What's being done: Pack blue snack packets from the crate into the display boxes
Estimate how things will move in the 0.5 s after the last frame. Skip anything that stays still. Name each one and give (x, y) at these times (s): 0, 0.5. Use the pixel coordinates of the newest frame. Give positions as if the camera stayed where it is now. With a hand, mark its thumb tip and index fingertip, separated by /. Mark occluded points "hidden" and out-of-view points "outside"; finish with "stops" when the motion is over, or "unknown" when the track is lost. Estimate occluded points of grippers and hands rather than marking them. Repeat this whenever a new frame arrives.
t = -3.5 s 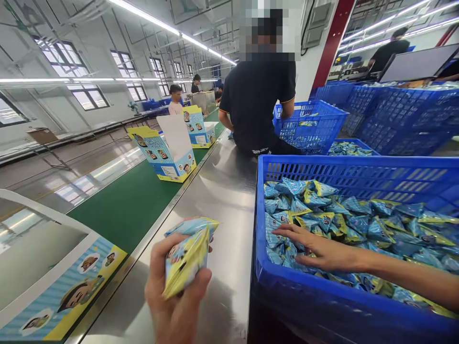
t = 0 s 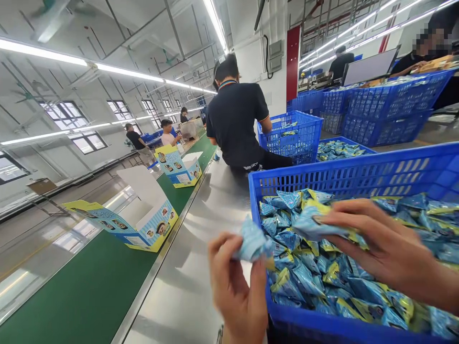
blue triangular snack packet: (252, 243) (280, 252)
blue triangular snack packet: (321, 225) (295, 234)
left hand: (255, 255)/(239, 243) (290, 271)/(280, 250)
right hand: (333, 231)/(324, 222) (314, 237)/(302, 231)

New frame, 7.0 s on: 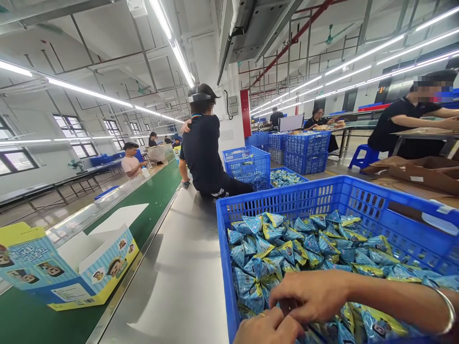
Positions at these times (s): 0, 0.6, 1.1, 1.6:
right hand: (296, 331)/(277, 327) (275, 229)/(271, 227) (280, 299)/(255, 258) outside/(287, 331)

